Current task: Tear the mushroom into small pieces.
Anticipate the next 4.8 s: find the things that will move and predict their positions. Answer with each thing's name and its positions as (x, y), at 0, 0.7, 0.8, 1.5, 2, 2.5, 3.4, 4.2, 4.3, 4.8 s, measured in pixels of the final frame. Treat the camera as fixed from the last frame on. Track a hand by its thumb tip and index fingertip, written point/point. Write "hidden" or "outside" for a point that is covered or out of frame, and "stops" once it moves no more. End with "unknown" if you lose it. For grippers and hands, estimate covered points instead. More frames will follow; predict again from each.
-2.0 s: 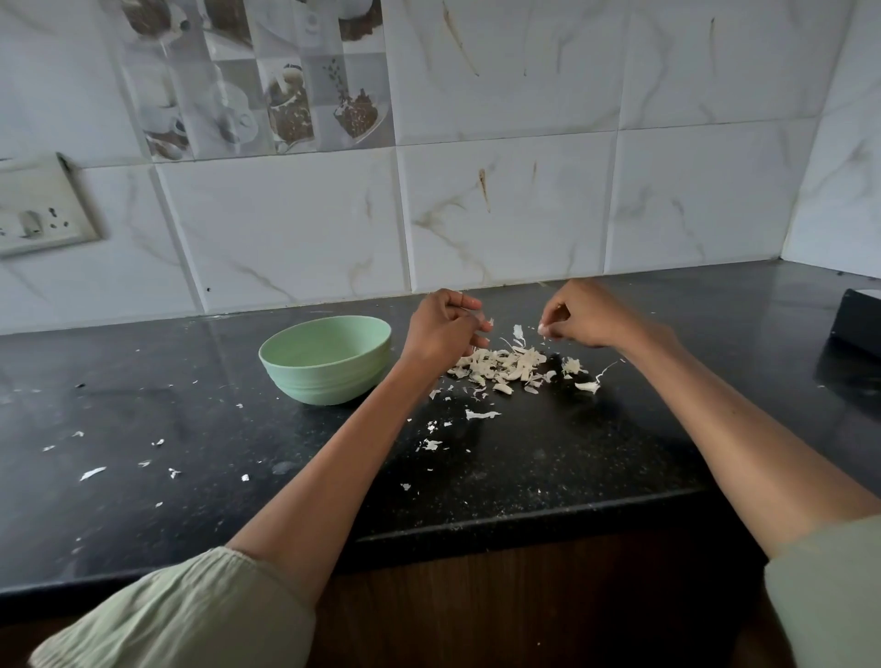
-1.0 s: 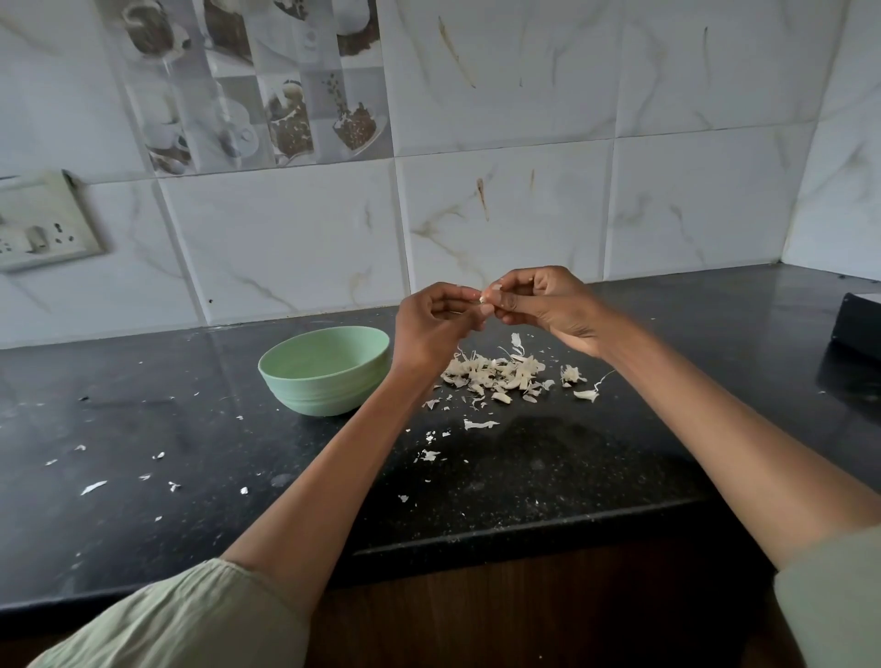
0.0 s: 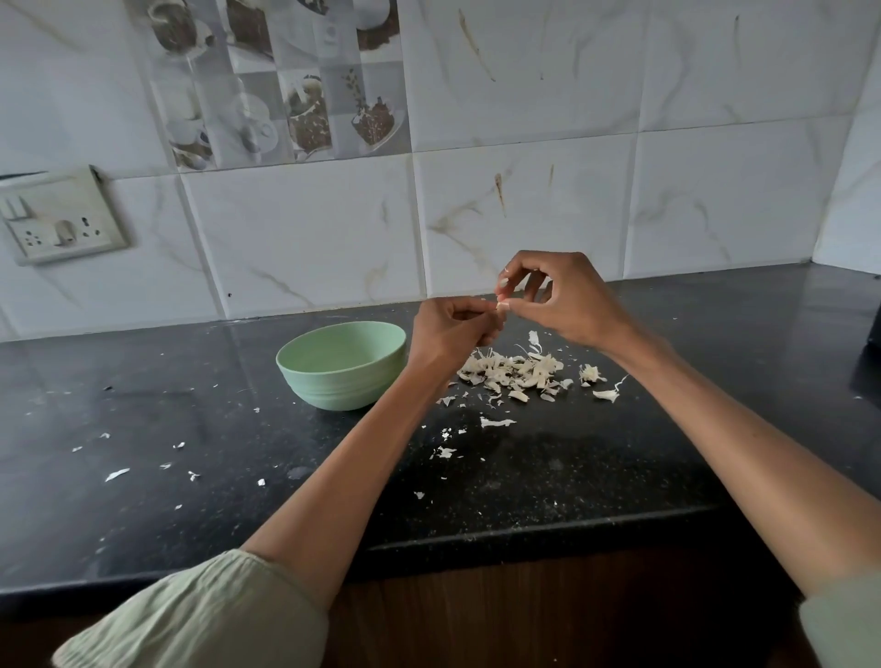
small pale garlic clove: (500, 307) (505, 315) (505, 313) (498, 295) (498, 297) (497, 295) (480, 288) (487, 289) stops
left hand: (504, 314)/(499, 317) (499, 321)/(501, 319) (501, 320)/(500, 318) (488, 309)/(489, 299) (494, 300)/(489, 301) (490, 298)/(490, 305) (479, 276)/(484, 322) (478, 270)/(482, 319) (477, 273)/(478, 321) (475, 283)/(483, 300)
right hand: (501, 308)/(505, 291) (512, 305)/(516, 293) (516, 303)/(524, 291) (514, 325)/(511, 306) (507, 336)/(515, 315) (500, 289)/(510, 312) (489, 287)/(507, 313) (493, 283)/(504, 312) (493, 285)/(509, 314) (499, 280)/(507, 302)

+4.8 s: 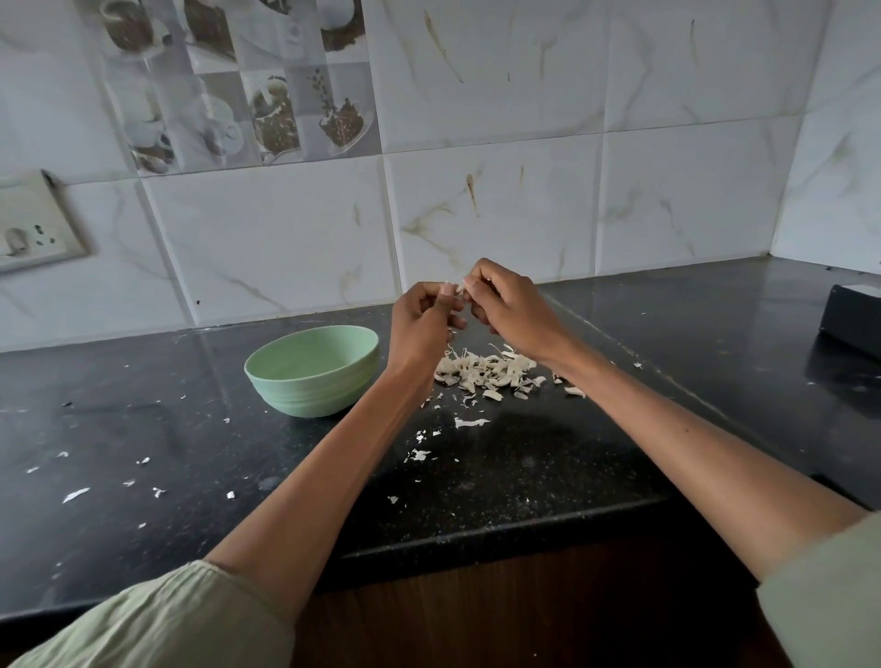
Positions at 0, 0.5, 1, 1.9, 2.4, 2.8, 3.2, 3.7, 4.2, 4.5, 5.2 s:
left hand: (446, 284)/(455, 301) (450, 277)/(463, 315) (446, 275)/(454, 316) (444, 274)/(458, 310) (442, 274)/(457, 311) (442, 276)/(457, 313) (447, 279)/(453, 317) (446, 280)/(459, 312) (454, 278)/(463, 309) (452, 289)/(456, 306) (469, 295)/(462, 292)
right hand: (470, 281)/(479, 303) (463, 285)/(476, 310) (461, 284)/(462, 311) (463, 280)/(475, 307) (453, 284)/(465, 313) (455, 284)/(465, 314) (454, 282)/(459, 319) (450, 283)/(457, 315) (462, 271)/(469, 315) (468, 276)/(450, 302) (481, 259)/(497, 299)

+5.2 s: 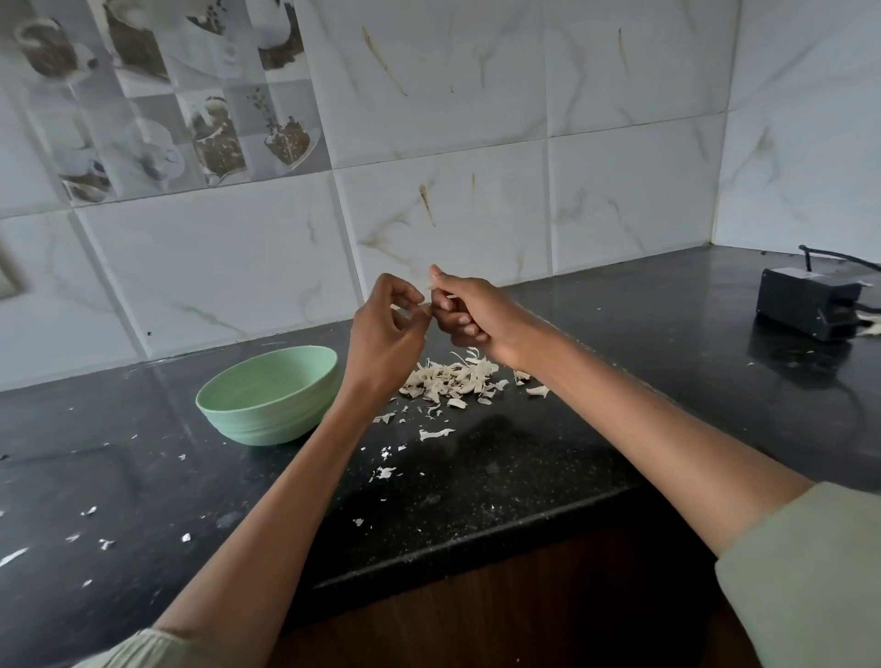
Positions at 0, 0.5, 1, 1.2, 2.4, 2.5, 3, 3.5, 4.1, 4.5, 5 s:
small pale garlic clove: (427, 306) (415, 304) (404, 302) (404, 302) (424, 304) (423, 303) (416, 334) hidden hidden hidden hidden
left hand: (424, 306)/(417, 304) (425, 282)/(424, 310) (394, 292)/(400, 319) (394, 292)/(402, 320) (415, 299)/(412, 307) (417, 306)/(411, 309) (421, 337)/(421, 331) (301, 285)/(297, 331) (362, 310)/(347, 327) (412, 321)/(406, 348) (402, 304)/(397, 336)
right hand: (433, 269)/(451, 308) (427, 283)/(454, 314) (413, 303)/(423, 314) (414, 300)/(423, 314) (430, 289)/(435, 315) (434, 289)/(438, 315) (420, 283)/(427, 308) (363, 309)/(376, 311) (390, 287)/(404, 311) (428, 353)/(436, 347) (410, 387)/(405, 381)

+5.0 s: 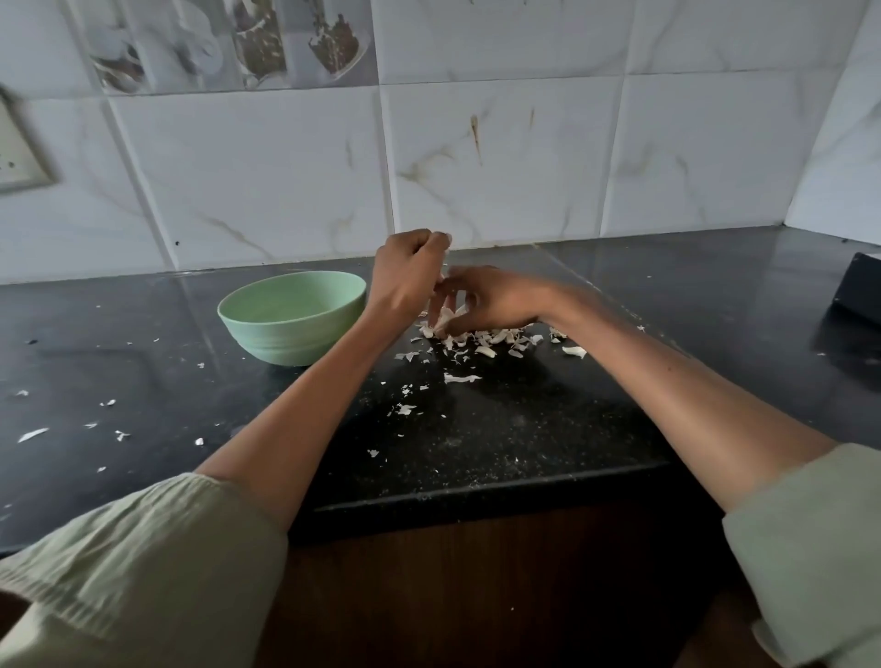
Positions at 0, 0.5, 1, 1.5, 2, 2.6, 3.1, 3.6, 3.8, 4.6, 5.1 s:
garlic clove with papery skin: hidden hidden hidden (481, 266) (474, 266) (477, 264) (474, 272) (481, 279) (484, 281) (497, 292) (481, 271)
left hand: (441, 237)/(431, 273) (437, 259)/(441, 286) (451, 271)/(439, 301) (453, 270)/(449, 285) (478, 276)/(462, 273) (486, 281)/(469, 272) (475, 288)/(460, 290) (468, 290)/(483, 312) (480, 296)/(483, 314) (489, 282)/(483, 288) (471, 283)/(463, 276)
right hand: (438, 329)/(432, 322) (463, 273)/(469, 289) (468, 326)/(471, 310) (480, 266)/(481, 263) (477, 272)/(477, 260) (480, 271)/(485, 259) (476, 265)/(476, 268) (519, 285)/(500, 292) (502, 311)/(503, 295) (508, 287)/(501, 278) (503, 259)/(504, 271)

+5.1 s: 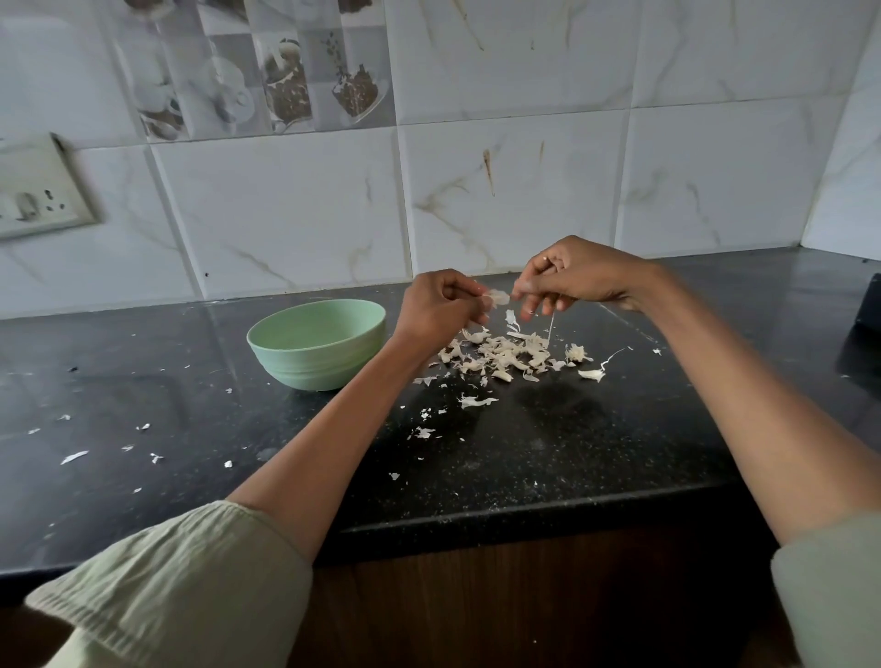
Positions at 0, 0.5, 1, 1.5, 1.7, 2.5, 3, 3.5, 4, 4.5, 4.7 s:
garlic clove with papery skin: (496, 298) (501, 291) (504, 286) (503, 283) (502, 281) (500, 276) (497, 278) stops
left hand: (486, 309)/(479, 302) (495, 308)/(487, 298) (499, 302)/(492, 284) (482, 320)/(495, 317) (482, 320)/(495, 319) (501, 288)/(485, 283) (489, 276)/(481, 274) (482, 277)/(475, 274) (487, 281)/(486, 285) stops
right hand: (517, 286)/(518, 297) (504, 299)/(505, 296) (511, 291)/(511, 287) (535, 340)/(544, 330) (537, 336)/(547, 326) (503, 281)/(502, 277) (498, 271)/(499, 276) (497, 278)/(501, 266) (497, 275)/(497, 261) stops

